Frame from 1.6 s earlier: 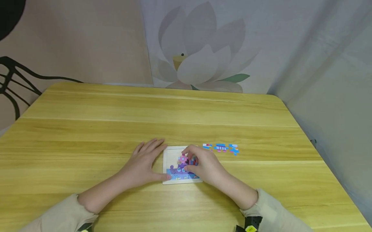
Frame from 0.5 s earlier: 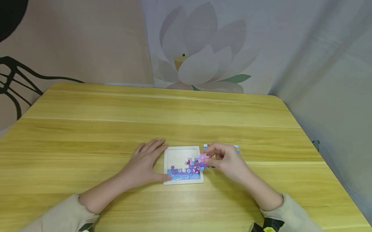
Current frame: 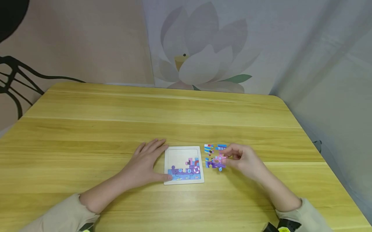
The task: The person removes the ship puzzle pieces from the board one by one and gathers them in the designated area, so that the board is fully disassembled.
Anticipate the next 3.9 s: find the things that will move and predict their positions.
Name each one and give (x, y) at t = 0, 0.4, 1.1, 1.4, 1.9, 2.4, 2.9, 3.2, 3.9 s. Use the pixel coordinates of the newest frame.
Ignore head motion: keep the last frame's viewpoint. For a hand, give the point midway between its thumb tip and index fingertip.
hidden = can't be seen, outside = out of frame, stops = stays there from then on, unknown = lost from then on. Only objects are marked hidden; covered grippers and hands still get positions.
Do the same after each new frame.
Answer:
pink pig face puzzle piece: (220, 162) (228, 163) (226, 163) (226, 163) (225, 167) hidden hidden hidden hidden
right hand: (217, 158) (224, 158) (222, 160) (222, 160) (214, 158) (199, 161) (189, 162) stops

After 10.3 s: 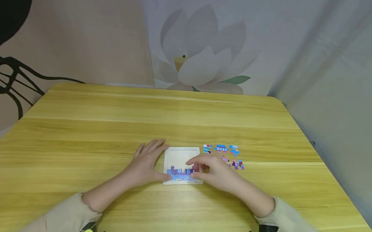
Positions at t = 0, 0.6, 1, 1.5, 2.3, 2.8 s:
right hand: (186, 171) (174, 173) (172, 173) (171, 173) (172, 172) (174, 168)

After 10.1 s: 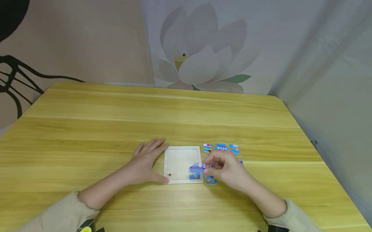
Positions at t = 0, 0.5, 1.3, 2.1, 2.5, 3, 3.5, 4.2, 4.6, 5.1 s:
purple ship hull puzzle piece with portholes: (198, 169) (216, 170) (226, 178) stops
right hand: (200, 169) (218, 170) (226, 177) (227, 178) (226, 172) (205, 174) (196, 172) (190, 173) stops

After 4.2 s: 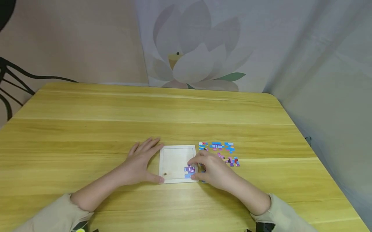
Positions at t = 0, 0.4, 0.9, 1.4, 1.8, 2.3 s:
blue corner puzzle piece with lifebuoy: (190, 171) (190, 171) (190, 171) (194, 170) (206, 166) (224, 166)
right hand: (186, 172) (186, 172) (187, 170) (190, 167) (202, 164) (219, 163)

